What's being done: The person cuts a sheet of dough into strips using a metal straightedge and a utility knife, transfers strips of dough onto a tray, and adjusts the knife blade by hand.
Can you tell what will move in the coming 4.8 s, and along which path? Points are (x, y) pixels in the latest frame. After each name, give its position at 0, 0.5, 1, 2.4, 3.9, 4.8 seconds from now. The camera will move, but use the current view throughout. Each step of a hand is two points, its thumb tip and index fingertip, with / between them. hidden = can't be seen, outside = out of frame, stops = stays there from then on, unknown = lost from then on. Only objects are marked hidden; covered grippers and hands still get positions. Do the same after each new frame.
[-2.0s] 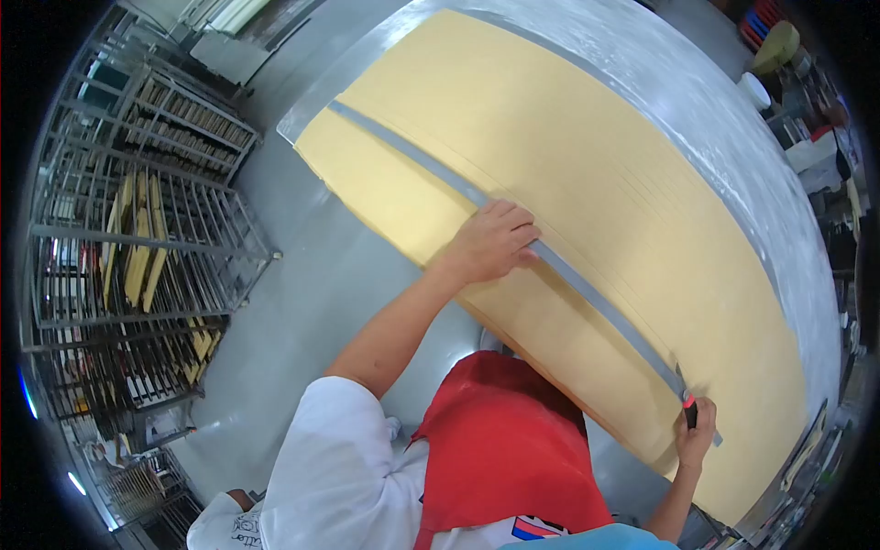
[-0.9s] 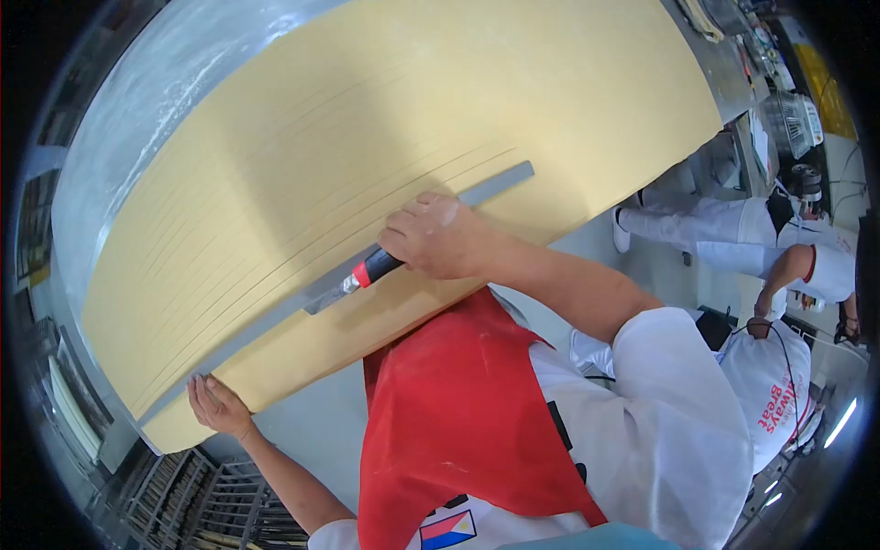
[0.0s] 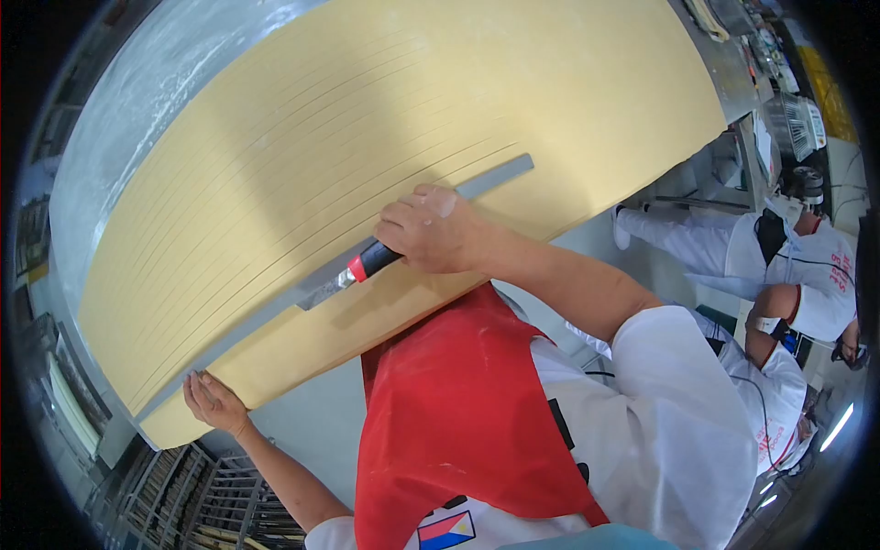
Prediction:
long metal straightedge: (322, 278) (284, 294) (186, 377) (186, 376) (371, 246) (225, 337)
red and black utility knife: (357, 269) (382, 245) (160, 384) (157, 392) (595, 132) (407, 225)
left hand: (203, 377)/(191, 372) (215, 368)/(203, 361) (223, 374)/(213, 370) (221, 375)/(207, 369) (307, 307)/(284, 305) (221, 363)/(209, 359)
right hand: (404, 246)/(396, 236) (421, 238)/(399, 219) (170, 378)/(157, 375) (158, 383)/(158, 388) (641, 119)/(596, 126) (425, 231)/(405, 217)

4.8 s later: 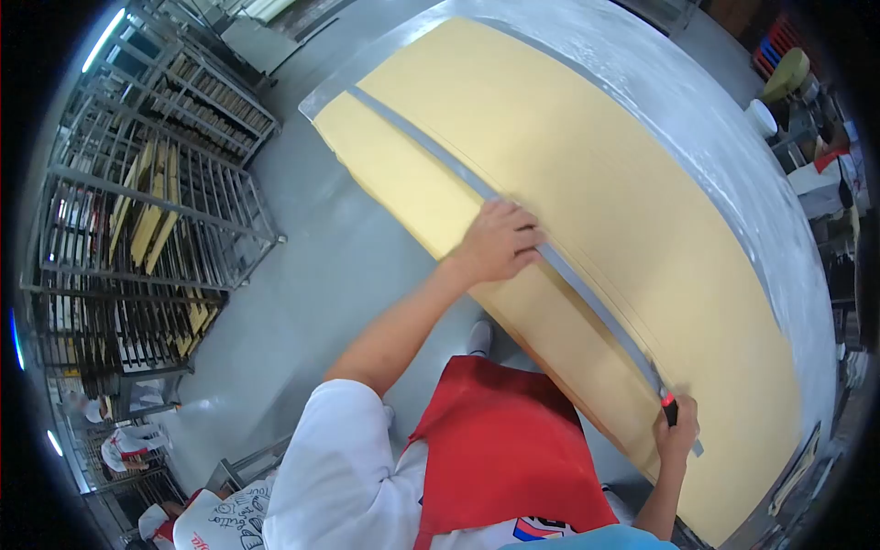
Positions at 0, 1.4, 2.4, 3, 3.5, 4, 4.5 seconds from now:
long metal straightedge: (547, 252) (524, 236) (624, 364) (625, 368) (599, 319) (480, 204) (448, 173)
red and black utility knife: (668, 400) (671, 404) (650, 406) (651, 408) (654, 405) (437, 133) (358, 93)
left hand: (535, 255)/(542, 243) (507, 237)/(512, 217) (506, 240)/(503, 221) (510, 253)/(511, 232) (521, 268)/(528, 249) (509, 274)/(510, 252) (499, 259)/(503, 237)
right hand: (666, 412)/(676, 398) (669, 414)/(679, 401) (661, 420)/(667, 420) (664, 419)/(666, 420) (666, 421)/(670, 404) (455, 152)/(445, 125) (368, 98)/(363, 84)

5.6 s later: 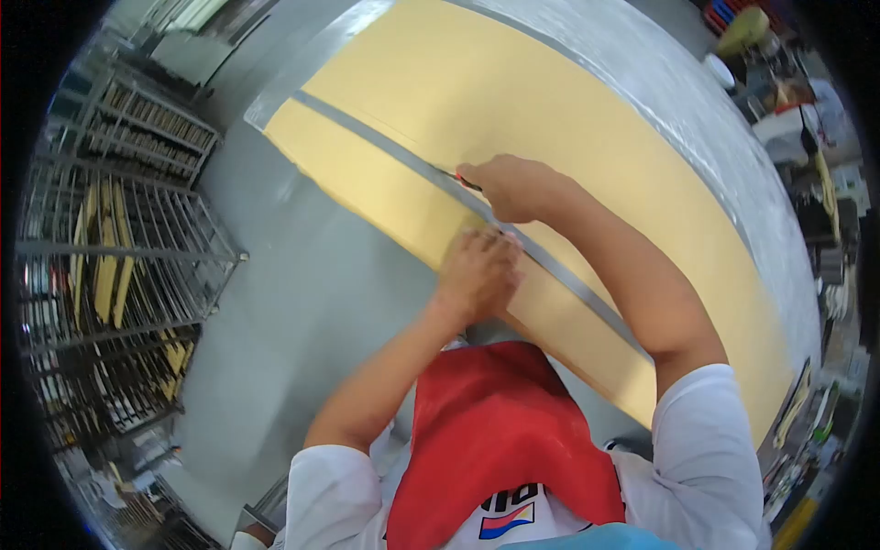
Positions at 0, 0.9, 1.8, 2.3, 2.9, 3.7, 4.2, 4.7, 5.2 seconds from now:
long metal straightedge: (484, 212) (640, 352) (640, 347) (560, 269) (511, 239) (512, 238) (577, 292) (608, 340) (607, 344)
red and black utility knife: (462, 180) (708, 408) (731, 418) (675, 381) (678, 383) (677, 380) (657, 379) (661, 387) (660, 388)
left hand: (517, 275)/(518, 248) (625, 353)/(621, 329) (622, 351)/(624, 337) (549, 278)/(560, 262) (500, 245)/(496, 219) (498, 242)/(495, 216) (489, 223)/(459, 206) (455, 206)/(405, 167) (457, 211)/(414, 185)
right hand: (503, 197)/(469, 179) (721, 422)/(710, 406) (734, 435)/(735, 418) (675, 393)/(682, 378) (676, 390)/(682, 382) (674, 392)/(683, 377) (662, 398)/(667, 378) (672, 395)/(676, 392) (669, 397)/(675, 394)

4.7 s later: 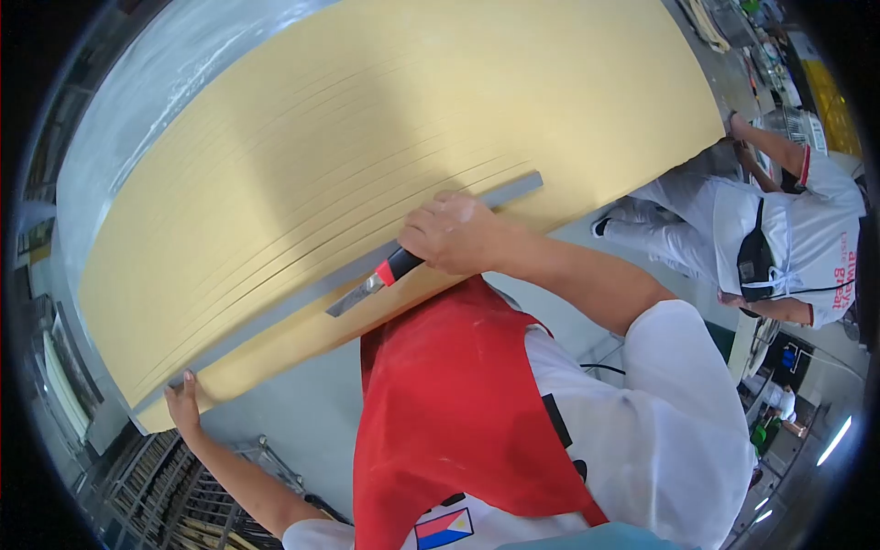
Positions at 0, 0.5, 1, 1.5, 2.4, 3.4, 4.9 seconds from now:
long metal straightedge: (330, 283) (333, 286) (317, 298) (238, 344) (166, 395) (179, 384) (283, 310)
red and black utility knife: (385, 274) (385, 275) (395, 275) (384, 242) (134, 408) (144, 405) (332, 285)
left hand: (189, 371)/(170, 380) (191, 372)/(180, 381) (200, 371)/(186, 375) (208, 369)/(170, 388) (198, 385)/(171, 392) (201, 376)/(170, 392) (255, 340)/(210, 364)
right hand: (422, 248)/(421, 241) (425, 251)/(422, 244) (427, 260)/(418, 248) (403, 245)/(381, 235) (137, 402)/(128, 402) (141, 400)/(146, 398) (375, 270)/(337, 275)

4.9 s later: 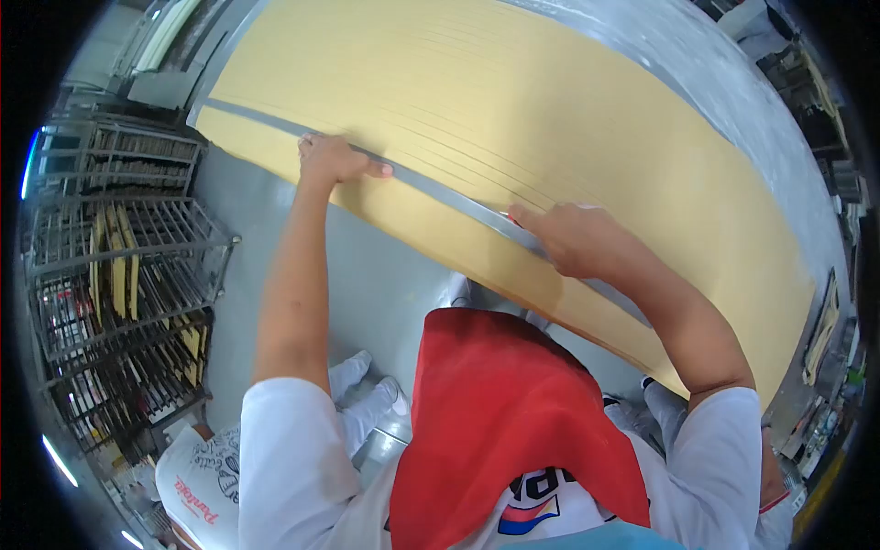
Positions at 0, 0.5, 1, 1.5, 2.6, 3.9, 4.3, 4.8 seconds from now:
long metal straightedge: (429, 186) (505, 227) (511, 231) (490, 215) (329, 143) (395, 170) (447, 215) (459, 214)
red and black utility knife: (514, 217) (609, 277) (691, 337) (694, 317) (550, 247) (539, 253) (510, 259) (517, 252)
left hand: (390, 175)/(328, 145) (500, 236)/(445, 205) (498, 232)/(443, 205) (498, 234)/(445, 194) (292, 141)/(292, 125) (289, 134)/(274, 127) stops
right hand: (553, 244)/(523, 217) (642, 300)/(612, 278) (719, 355)/(694, 333) (700, 347)/(697, 321) (550, 259)/(559, 246) (549, 275)/(557, 250) (535, 290)/(544, 268) (547, 273)/(552, 265)

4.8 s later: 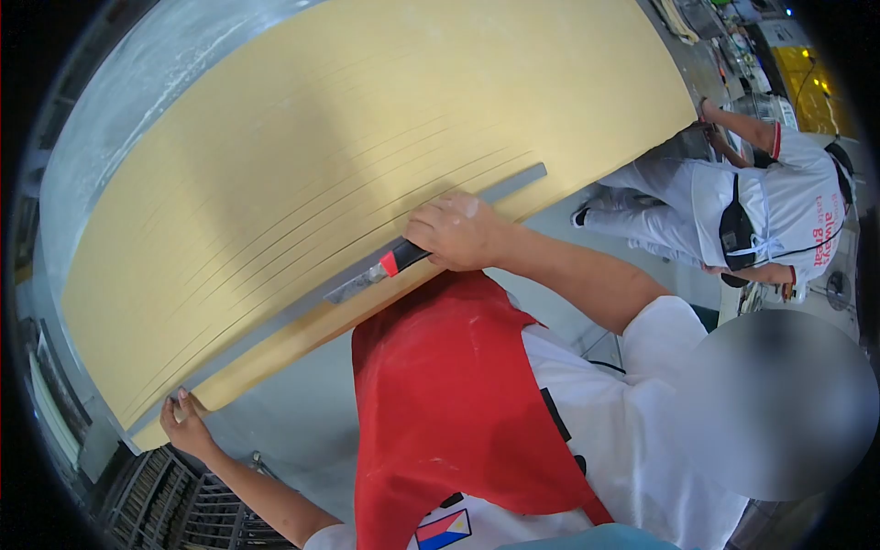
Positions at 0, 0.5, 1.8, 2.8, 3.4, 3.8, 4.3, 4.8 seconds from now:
long metal straightedge: (326, 287) (328, 285) (237, 347) (161, 414) (166, 406) (175, 398) (200, 378) (252, 341)
red and black utility knife: (389, 263) (389, 262) (388, 236) (129, 430) (129, 434) (144, 422) (196, 376) (200, 377)
left hand: (181, 392)/(168, 400) (181, 392)/(169, 399) (200, 382)/(165, 405) (194, 398)/(168, 411) (195, 392)/(169, 409) (197, 391)/(168, 407) (200, 386)/(169, 410) (253, 354)/(206, 375)
right hand: (427, 245)/(422, 236) (434, 251)/(416, 233) (411, 239)/(389, 228) (132, 425)/(123, 422) (127, 426)/(131, 421) (146, 416)/(147, 412) (208, 369)/(197, 368) (221, 364)/(215, 362)

